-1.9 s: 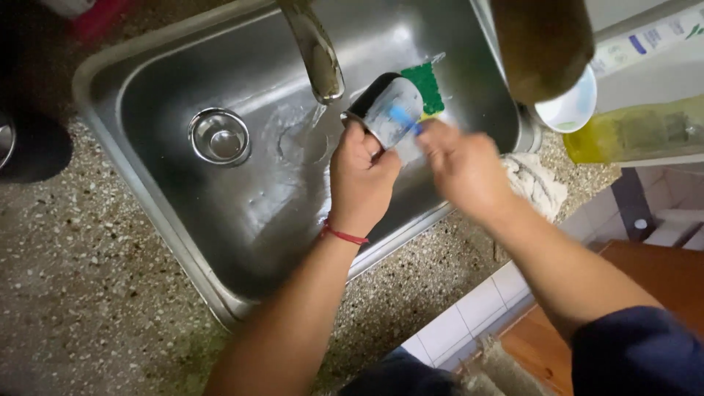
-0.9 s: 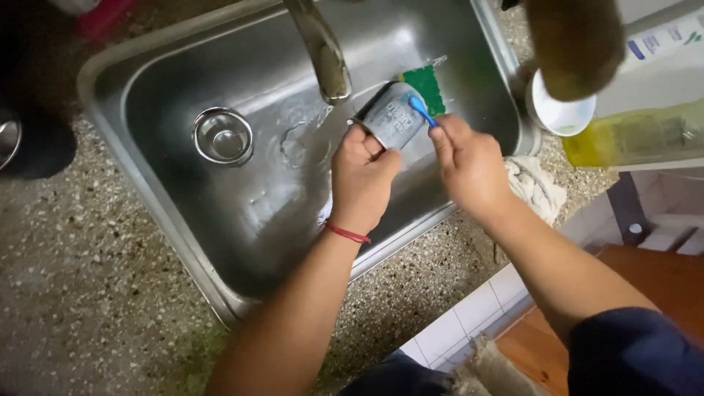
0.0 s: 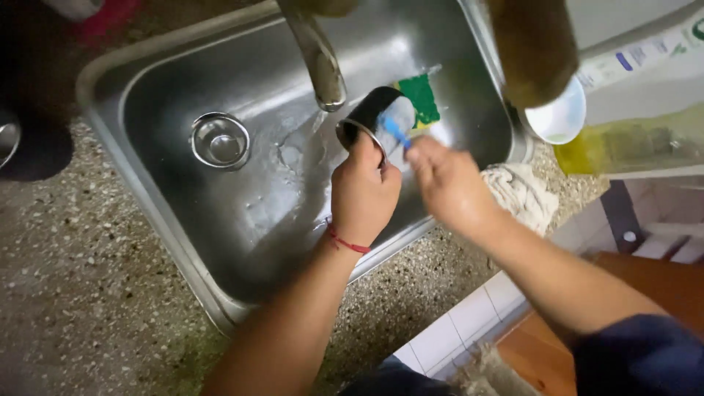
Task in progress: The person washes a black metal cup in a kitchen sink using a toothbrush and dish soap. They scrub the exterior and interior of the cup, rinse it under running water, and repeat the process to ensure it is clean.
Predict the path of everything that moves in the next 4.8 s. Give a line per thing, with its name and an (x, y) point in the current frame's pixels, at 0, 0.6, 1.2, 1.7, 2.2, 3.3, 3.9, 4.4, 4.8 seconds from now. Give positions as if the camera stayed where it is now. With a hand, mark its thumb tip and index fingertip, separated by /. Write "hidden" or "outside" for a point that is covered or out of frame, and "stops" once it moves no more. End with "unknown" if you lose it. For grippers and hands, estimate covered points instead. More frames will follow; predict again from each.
blue and yellow toothbrush: (409, 145) (420, 134) (423, 130) (413, 146) (411, 156) (407, 134) (406, 153) (400, 147) (395, 146)
left hand: (380, 161)/(377, 153) (382, 167)/(381, 150) (383, 164)/(381, 148) (381, 166)/(380, 155) (388, 160)/(394, 135) (376, 163)/(373, 139) (381, 154)/(385, 133) (386, 161)/(390, 133) (370, 165)/(371, 146)
right hand: (409, 152)/(408, 168) (423, 141)/(418, 149) (425, 134)/(419, 139) (412, 151)/(413, 158) (412, 164)/(411, 161) (407, 139)/(402, 141) (406, 158)/(406, 161) (398, 152)/(401, 154) (395, 147)/(396, 156)

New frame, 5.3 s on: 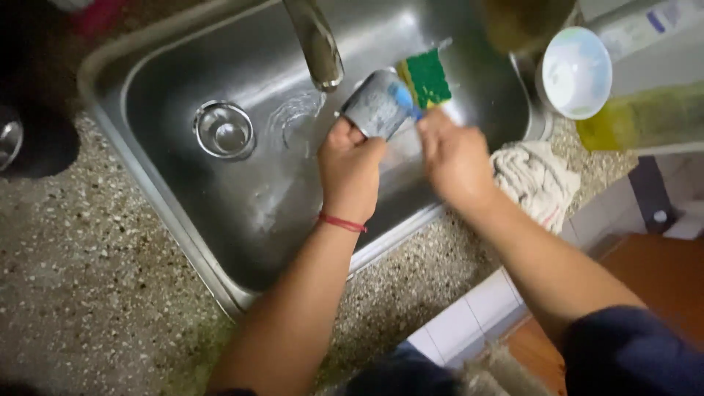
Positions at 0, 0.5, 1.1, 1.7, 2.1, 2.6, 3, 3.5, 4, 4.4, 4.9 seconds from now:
black metal cup with white logo: (377, 105) (369, 101) (335, 109) (338, 112) (323, 121) (339, 95) (346, 92) (335, 115) (321, 105) (335, 104) (329, 105)
blue and yellow toothbrush: (420, 116) (391, 129) (555, 154) (533, 169) (537, 164) stops
left hand: (381, 141)/(383, 118) (371, 142)/(372, 111) (314, 116)/(298, 133) (315, 85)/(334, 106) (320, 86)/(317, 82) (374, 113)/(301, 40) (360, 103)/(319, 46) (304, 92)/(315, 96) (315, 108)/(295, 71) (315, 106)/(326, 82) (301, 117)/(302, 64)
right hand: (422, 125)/(426, 133) (392, 130)/(393, 138) (559, 167)/(555, 148) (534, 189)/(535, 152) (322, 79)/(312, 93) (366, 55)/(308, 70) (368, 56)/(326, 74) (348, 70)/(315, 94) (341, 80)/(327, 78) (335, 76)/(315, 67) (361, 70)/(329, 74)

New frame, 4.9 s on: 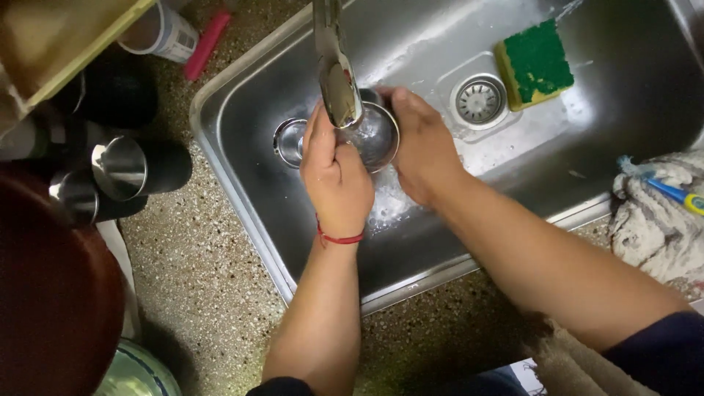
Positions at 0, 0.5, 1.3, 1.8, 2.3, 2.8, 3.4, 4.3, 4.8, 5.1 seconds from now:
black metal cup with white logo: (364, 132) (361, 134) (374, 143) (356, 149) (368, 130) (363, 135) (369, 150) (368, 135) (381, 140) (438, 159)
left hand: (336, 147)/(330, 96) (368, 126)/(310, 83) (336, 133)/(355, 139) (343, 127)/(352, 121) (407, 152)/(310, 80) (394, 158)/(339, 112) (329, 132)/(345, 151) (356, 171)/(336, 82) (360, 142)/(376, 119) (434, 186)/(420, 113)
right hand: (400, 89)/(368, 96) (411, 86)/(365, 150) (389, 97)/(380, 116) (356, 131)/(345, 86) (389, 81)/(365, 102) (396, 87)/(375, 118) (375, 102)/(382, 118) (372, 123)/(375, 115) (393, 161)/(403, 162) (481, 135)/(456, 152)

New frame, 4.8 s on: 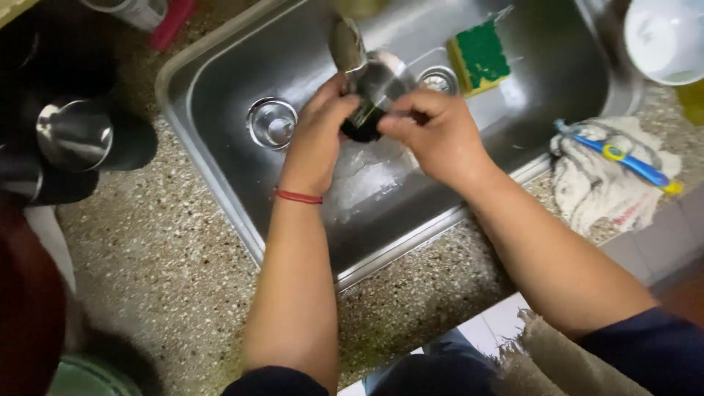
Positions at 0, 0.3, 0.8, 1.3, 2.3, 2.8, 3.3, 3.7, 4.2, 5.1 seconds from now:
black metal cup with white logo: (372, 99) (422, 117) (443, 138) (468, 132) (467, 139) (473, 140) (472, 125) (466, 116) (457, 115) (454, 107)
bottle of yellow dish soap: (693, 101) (693, 101) (693, 101) outside (662, 111) (668, 119) outside outside stops
left hand: (355, 98)/(368, 78) (428, 132)/(403, 79) (459, 178)/(424, 116) (468, 177)/(454, 103) (461, 178)/(459, 101) (470, 181)/(462, 104) (480, 176)/(452, 92) (474, 162)/(441, 91) (480, 160)/(435, 88) (484, 150)/(426, 84)
right hand: (381, 122)/(390, 122) (459, 93)/(434, 116) (680, 128)/(685, 111) outside outside/(658, 50) outside/(666, 71) outside outside (479, 187)/(481, 85) (473, 168)/(478, 67)

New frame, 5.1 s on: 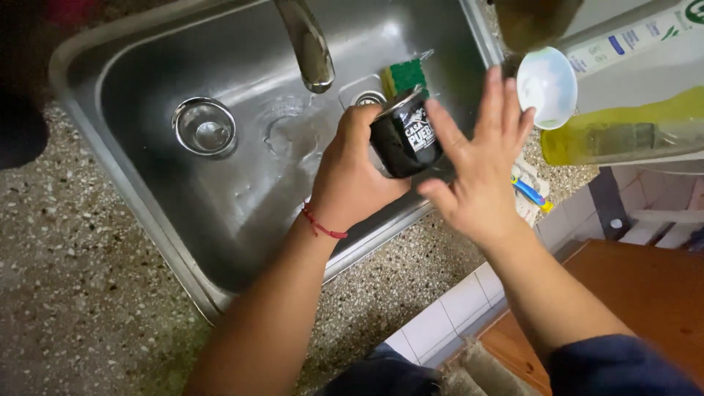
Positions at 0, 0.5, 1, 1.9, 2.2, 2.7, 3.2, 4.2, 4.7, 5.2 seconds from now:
black metal cup with white logo: (406, 134) (408, 139) (409, 136) (411, 142) (411, 141) (333, 119) (286, 107) (293, 116) (312, 133) (283, 93)
left hand: (429, 174)/(383, 111) (399, 175)/(385, 114) (409, 169)/(383, 113) (436, 193)/(390, 120) (435, 187)/(390, 121) (340, 156)/(319, 85) (268, 68)/(278, 86) (276, 72)/(273, 119) (289, 89)/(276, 126) (262, 76)/(273, 52)
right hand: (427, 190)/(430, 102) (397, 224)/(398, 133) (443, 222)/(448, 126) (420, 196)/(435, 102) (419, 195)/(430, 103) (386, 116)/(354, 87) (293, 139)/(299, 84) (311, 138)/(285, 102) (306, 88)/(279, 103) (317, 120)/(311, 97)

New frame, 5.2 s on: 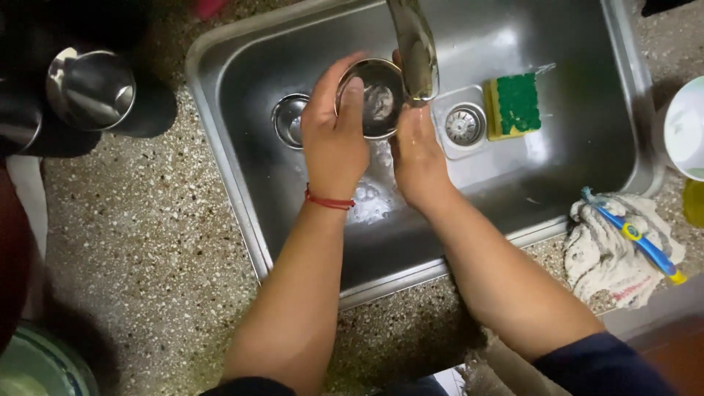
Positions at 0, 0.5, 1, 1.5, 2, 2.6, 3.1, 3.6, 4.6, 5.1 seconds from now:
black metal cup with white logo: (370, 100) (392, 112) (391, 113) (430, 110) (419, 121) (404, 136) (396, 125) (404, 126) (433, 140) (424, 146)
left hand: (352, 83)/(366, 59) (420, 127)/(399, 81) (371, 83)/(389, 80) (403, 95)/(404, 91) (418, 106)/(433, 88) (396, 102)/(408, 94) (402, 104)/(406, 80) (396, 133)/(397, 94) (428, 128)/(423, 141) (401, 159)/(413, 135)
right hand: (399, 130)/(398, 106) (431, 100)/(406, 101) (424, 105)/(420, 132) (457, 77)/(427, 98) (436, 87)/(396, 95) (404, 107)/(395, 103) (410, 93)/(399, 97) (443, 112)/(415, 88) (427, 108)/(401, 117) (460, 118)/(428, 94)

